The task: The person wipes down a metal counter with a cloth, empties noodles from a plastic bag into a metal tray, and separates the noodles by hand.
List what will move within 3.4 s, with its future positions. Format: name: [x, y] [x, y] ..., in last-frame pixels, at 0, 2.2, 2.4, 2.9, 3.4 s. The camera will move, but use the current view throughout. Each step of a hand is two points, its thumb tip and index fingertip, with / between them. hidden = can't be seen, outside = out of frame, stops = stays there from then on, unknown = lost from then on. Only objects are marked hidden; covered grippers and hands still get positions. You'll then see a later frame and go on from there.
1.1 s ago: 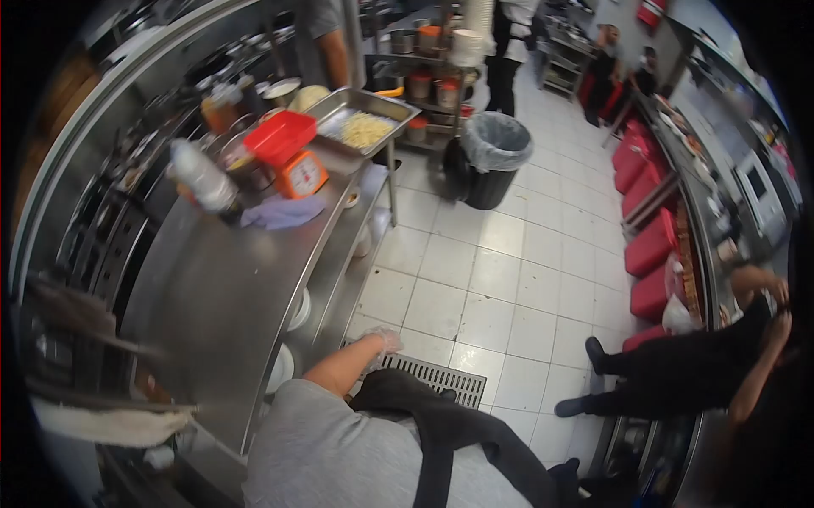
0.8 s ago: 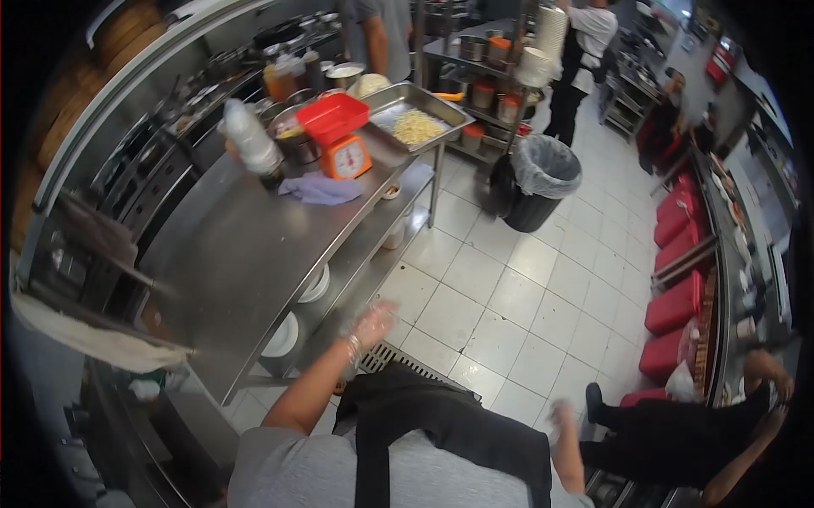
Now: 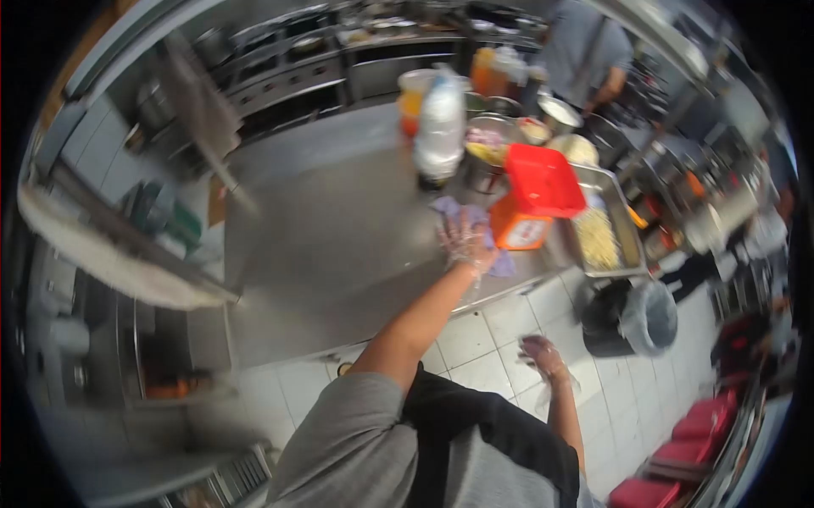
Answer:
purple cloth: [473, 235] [448, 288] [486, 283] [440, 245] [440, 245]
left hand: [492, 248]/[475, 219] [438, 281]/[449, 277] [486, 262]/[488, 245] [348, 475]/[337, 466] outside
right hand: [526, 345]/[524, 340] [502, 421]/[502, 419] [532, 389]/[529, 387] [460, 334]/[458, 334] [422, 369]/[421, 369]

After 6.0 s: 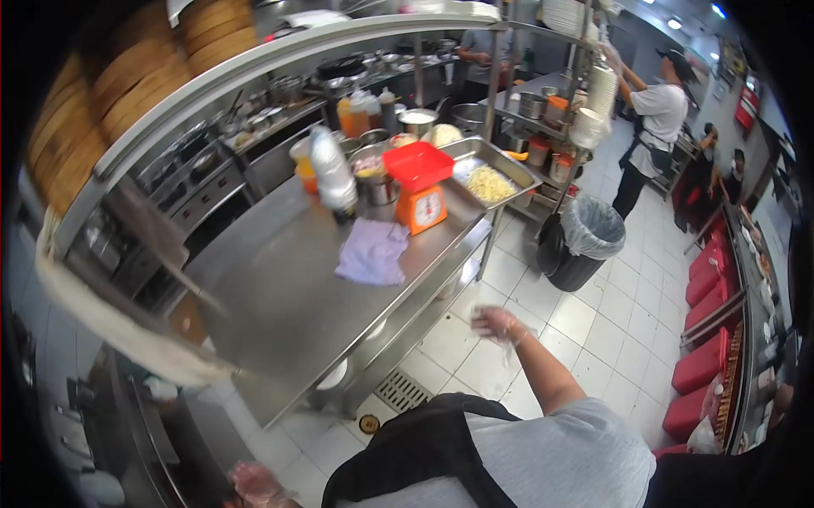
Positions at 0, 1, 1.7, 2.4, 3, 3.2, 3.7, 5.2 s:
purple cloth: [373, 251] [373, 251] [373, 251] [375, 239] [479, 183] [477, 190] stops
rectangular metal tray: [485, 175] [547, 225] [302, 266] [277, 284] [296, 237] [277, 250] [297, 291] [291, 284]
clear plastic bag: [443, 136] [443, 136] [443, 136] [443, 136] [443, 136] [439, 138] hidden [367, 166]
clump of pale yellow noodles: [443, 136] [443, 136] [443, 136] [443, 136] [443, 136] [439, 138] hidden [364, 167]
loose yellow noodles: [490, 185] [559, 237] [312, 275] [289, 288] [302, 237] [292, 253] [310, 295] [309, 296]
left hand: [232, 482]/[228, 470] [268, 291]/[274, 284] [237, 311]/[250, 314] [239, 312]/[218, 309] [351, 264]/[330, 266] [347, 275]/[329, 272] [368, 302]/[357, 291] [313, 294]/[324, 282]
right hand: [477, 307]/[471, 311] [583, 275]/[578, 279] [352, 296]/[348, 297] [376, 258]/[369, 249] [473, 172]/[470, 161] [442, 145]/[443, 134] [391, 147]/[394, 140] [413, 130]/[403, 135]

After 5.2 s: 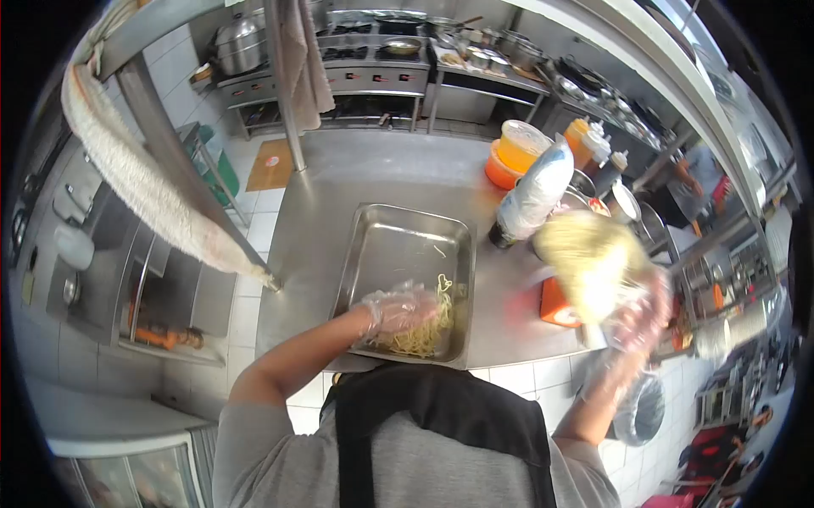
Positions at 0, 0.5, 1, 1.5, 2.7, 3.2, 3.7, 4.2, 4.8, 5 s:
clear plastic bag: [590, 263] [410, 275] [405, 270] [394, 265] [411, 261] [432, 247] [435, 252] [436, 246] [435, 253] [435, 257]
clump of pale yellow noodles: [588, 260] [410, 284] [399, 283] [385, 284] [406, 273] [431, 249] [435, 253] [436, 247] [435, 254] [434, 258]
loose yellow noodles: [417, 328] [395, 294] stops
left hand: [415, 303]/[434, 294] [396, 250]/[402, 216] [423, 241]/[420, 238] [434, 242]/[440, 245] [416, 241]/[416, 227] [405, 223]/[399, 220] [402, 227]/[403, 224] [415, 218]/[414, 216] [409, 227]/[408, 227] [415, 223]/[419, 234]
right hand: [657, 283]/[645, 274] [426, 242]/[431, 242] [421, 262]/[425, 255] [404, 269]/[425, 245] [419, 239]/[423, 236] [473, 258]/[481, 248] [478, 262]/[478, 255] [487, 250]/[484, 244] [481, 265]/[478, 258] [475, 269]/[473, 263]

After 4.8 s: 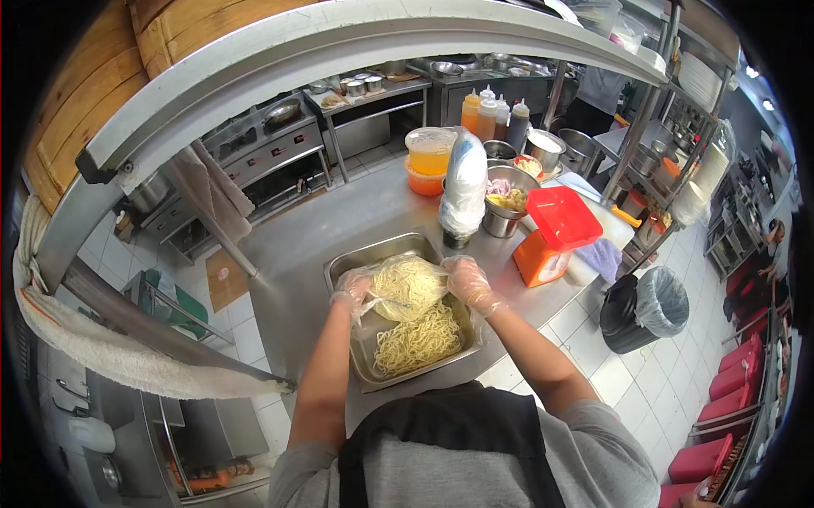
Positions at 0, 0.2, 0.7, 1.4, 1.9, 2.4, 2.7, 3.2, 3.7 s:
clear plastic bag: [407, 286] [409, 289] [394, 300] [392, 295] [398, 290] [387, 291] [390, 289] [385, 300] [362, 272]
clump of pale yellow noodles: [407, 287] [409, 290] [396, 302] [398, 300] [401, 293] [389, 296] [394, 294] [388, 307] [376, 334]
left hand: [373, 276]/[372, 276] [376, 271]/[384, 278] [360, 281]/[372, 285] [365, 265]/[373, 267] [368, 264]/[375, 266] [359, 263]/[365, 259] [359, 262]/[365, 255] [361, 292]/[362, 273] [357, 251]/[366, 247]
right hand: [451, 275]/[445, 270] [447, 281]/[443, 276] [439, 334]/[425, 312] [406, 294]/[397, 258] [393, 266]/[396, 263] [376, 263]/[373, 263] [384, 263]/[383, 262] [375, 281]/[377, 254] [412, 348]/[384, 321]

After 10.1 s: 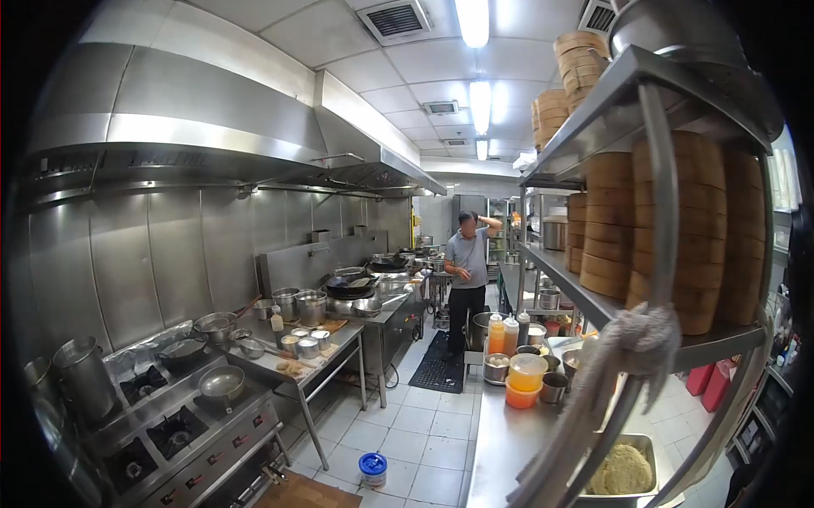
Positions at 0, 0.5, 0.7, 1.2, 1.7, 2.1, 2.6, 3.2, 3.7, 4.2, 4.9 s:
rectangular metal tray: [619, 467] [619, 467] [619, 467] [619, 467] [592, 462] [529, 444] stops
clump of pale yellow noodles: [623, 469] [623, 469] [623, 469] [623, 469] [623, 469] [551, 476] [525, 484] [527, 473] stops

